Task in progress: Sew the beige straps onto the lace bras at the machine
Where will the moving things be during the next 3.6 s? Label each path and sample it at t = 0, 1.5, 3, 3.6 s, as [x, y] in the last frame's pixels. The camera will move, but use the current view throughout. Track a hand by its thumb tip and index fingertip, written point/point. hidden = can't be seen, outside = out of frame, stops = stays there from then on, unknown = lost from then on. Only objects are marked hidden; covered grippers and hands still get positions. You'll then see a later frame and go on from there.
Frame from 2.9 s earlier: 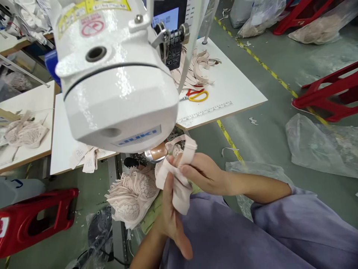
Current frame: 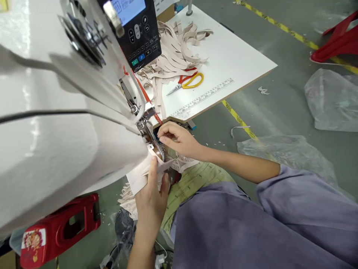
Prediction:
beige lace bra with strap: [161, 165] [185, 167] [191, 174] [175, 156]
left hand: [163, 175]/[153, 158] [184, 190]/[187, 179] unknown
right hand: [161, 138]/[160, 139] [193, 185]/[201, 187] [217, 162]/[212, 162] [183, 159]/[175, 152]

